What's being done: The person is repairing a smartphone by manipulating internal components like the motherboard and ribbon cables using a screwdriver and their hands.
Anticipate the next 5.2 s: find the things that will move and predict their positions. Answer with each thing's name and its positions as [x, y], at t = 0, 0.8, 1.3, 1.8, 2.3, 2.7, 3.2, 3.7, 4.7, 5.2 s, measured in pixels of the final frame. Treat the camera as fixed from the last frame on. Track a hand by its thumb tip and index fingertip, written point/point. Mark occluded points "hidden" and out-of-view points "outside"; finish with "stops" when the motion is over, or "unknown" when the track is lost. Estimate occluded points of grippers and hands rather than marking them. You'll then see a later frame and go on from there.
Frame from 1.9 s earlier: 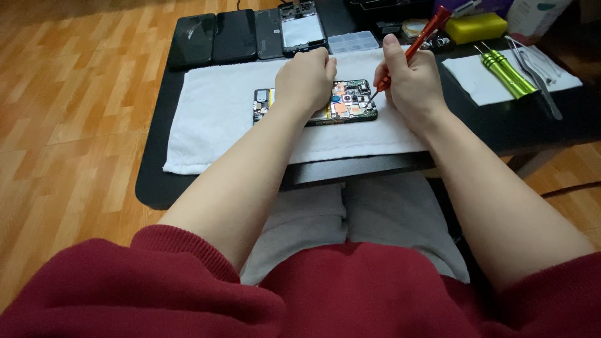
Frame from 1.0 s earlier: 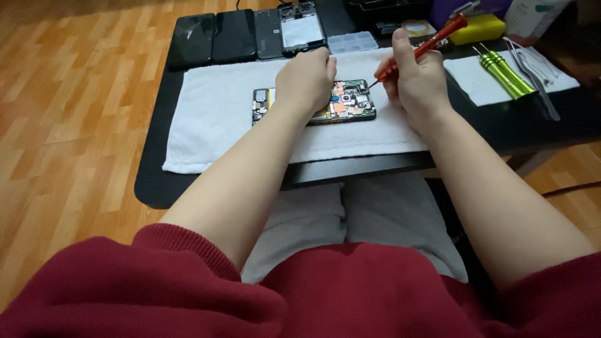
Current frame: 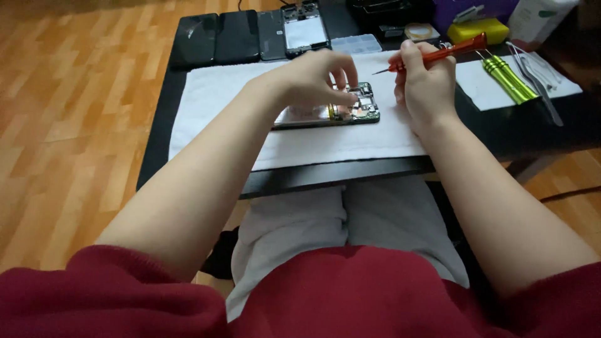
small camera module with flex connector: [363, 93] [358, 99] [352, 85] [345, 70] stops
black phone frame with white panel: [304, 29] [304, 29] [304, 29] [304, 29] [304, 29] [304, 29] [314, 27] [315, 26] [305, 16] [310, 26]
left hand: [356, 96]/[350, 88] [357, 112]/[356, 94] [360, 110]/[354, 100] [324, 58]/[321, 58] [299, 46]/[302, 42] [301, 48]/[305, 49] [298, 48]/[305, 49] [300, 48]/[306, 48] [300, 44]/[304, 48] [297, 50]/[307, 51]
right hand: [407, 39]/[390, 62] [400, 44]/[387, 64] [401, 43]/[387, 64] [400, 46]/[386, 68] [399, 48]/[384, 68] stops

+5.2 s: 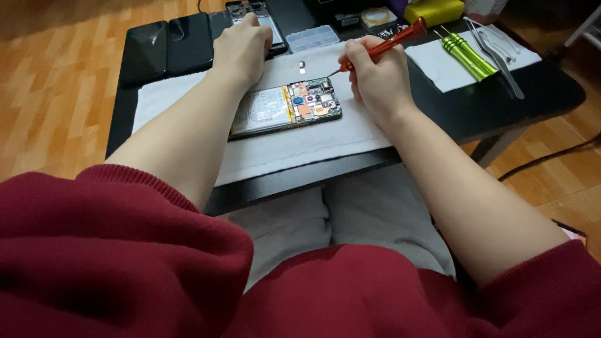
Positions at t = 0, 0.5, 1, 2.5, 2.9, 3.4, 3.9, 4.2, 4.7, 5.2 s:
small camera module with flex connector: [302, 67] [302, 67] [302, 67] hidden hidden hidden [152, 93] [151, 94] [147, 93] [143, 92]
black phone frame with white panel: [262, 24] [248, 30] stops
left hand: [256, 50]/[266, 50] [254, 51]/[266, 49] [296, 59]/[299, 50] [297, 65]/[295, 61] [170, 86]/[172, 85] [142, 97]/[151, 99] [152, 97]/[147, 100] [152, 98]/[147, 106] [144, 92]/[143, 97] [135, 94]/[140, 97]

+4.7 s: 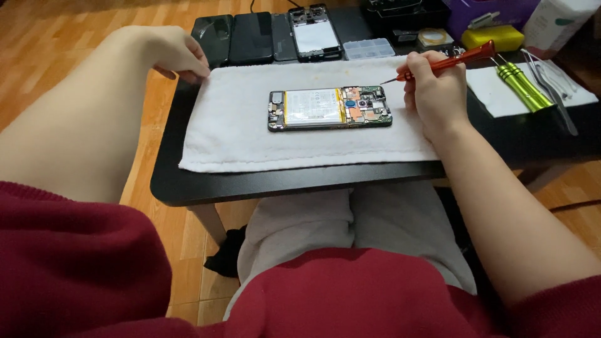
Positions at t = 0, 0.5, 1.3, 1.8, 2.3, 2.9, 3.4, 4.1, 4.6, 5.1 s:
red screwdriver: [442, 64] [442, 64] [443, 65] [443, 64] [443, 64] [438, 72] [431, 71] [429, 68] stops
left hand: [208, 76]/[205, 80] [199, 76]/[201, 80] [185, 69]/[209, 75] [188, 67]/[211, 75] [313, 53]/[320, 51] [355, 80]/[356, 85] stops
right hand: [412, 53]/[399, 72] [412, 54]/[400, 72] [412, 55]/[400, 73] [412, 55]/[400, 74] [405, 52]/[399, 75] [390, 66]/[404, 80] [390, 79]/[402, 87] [389, 72]/[398, 84] [383, 69]/[383, 80] [385, 73]/[390, 86]

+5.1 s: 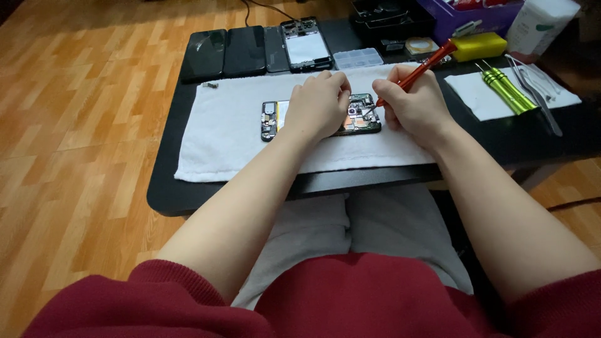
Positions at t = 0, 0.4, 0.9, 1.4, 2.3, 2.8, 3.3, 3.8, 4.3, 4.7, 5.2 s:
red screwdriver: [413, 76] [411, 76] [413, 77] [412, 79] [410, 81] [412, 83] [410, 96] [406, 104] [413, 102] [432, 89] [431, 89]
dual camera module in silver bracket: [357, 111] [357, 111] [357, 111] [357, 111] [357, 111] [357, 111] [357, 111] [357, 111] [357, 106] [355, 104] [348, 102]
left hand: [345, 92]/[347, 92] [345, 91]/[347, 91] [345, 93]/[349, 91] [345, 92]/[349, 90] [346, 91]/[348, 90] [346, 92]/[348, 90] [344, 92]/[348, 89] [345, 92]/[348, 91] [346, 93]/[349, 91] [343, 91]/[349, 91] [357, 107]/[360, 100]
right hand: [372, 83]/[378, 95] [370, 81]/[372, 96] [371, 80]/[368, 97] [373, 77]/[370, 95] [366, 89]/[372, 93] [367, 89]/[374, 96] [371, 98]/[377, 126] [367, 92]/[377, 126] [377, 82]/[385, 119] [396, 72]/[399, 105] [395, 69]/[396, 102]

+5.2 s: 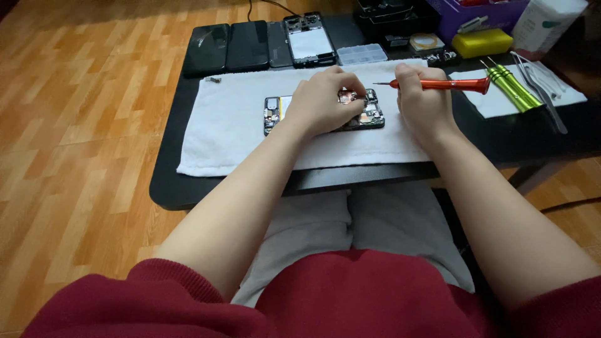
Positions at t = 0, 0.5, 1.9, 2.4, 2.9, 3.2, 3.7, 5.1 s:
red screwdriver: [435, 84] [434, 84] [430, 87] [430, 87] [429, 86] [429, 86] [428, 87] [441, 74]
dual camera module in silver bracket: [350, 98] [357, 93] [206, 76] [207, 85] [214, 86] stops
left hand: [360, 103]/[363, 95] [354, 82]/[355, 91] [198, 74]/[201, 83] [192, 90]/[199, 98] [195, 88]/[204, 98] [197, 88]/[206, 101] [195, 87]/[204, 100] [329, 89]/[336, 93]
right hand: [399, 64]/[399, 98] [398, 65]/[402, 101] [393, 70]/[397, 102] [393, 71]/[391, 99] [395, 70]/[393, 97] [394, 70]/[391, 96] [393, 70]/[391, 97] [406, 50]/[394, 79]

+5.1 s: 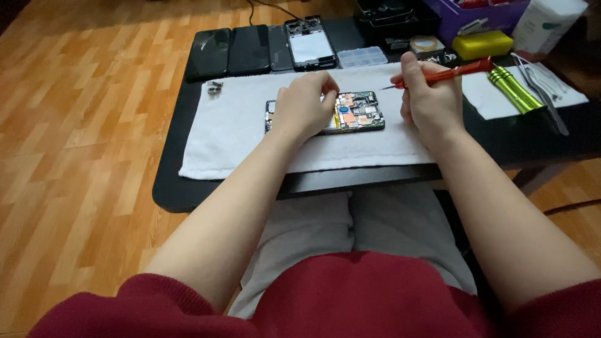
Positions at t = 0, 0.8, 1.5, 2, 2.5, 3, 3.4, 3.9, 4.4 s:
red screwdriver: [439, 76] [405, 74] [389, 77] [395, 75] [391, 77] [394, 75] [407, 72] [413, 71] [413, 73]
camera module with blue lens cap: [344, 110] [344, 110] [344, 110] [344, 110] [344, 110] [344, 110] [341, 110] [338, 110] [206, 116]
left hand: [329, 92]/[336, 95] [330, 92]/[337, 94] [329, 95]/[336, 95] [331, 96]/[336, 96] [333, 95]/[339, 97] [334, 94]/[340, 97] [355, 110]/[346, 108] [341, 90]/[331, 100] [213, 95]/[213, 102]
right hand: [405, 53]/[393, 81] [384, 70]/[375, 77] [372, 72]/[362, 82] [377, 73]/[368, 80] [375, 73]/[367, 80] [379, 72]/[371, 79] [396, 66]/[380, 85] [401, 64]/[388, 79] [402, 65]/[388, 79]

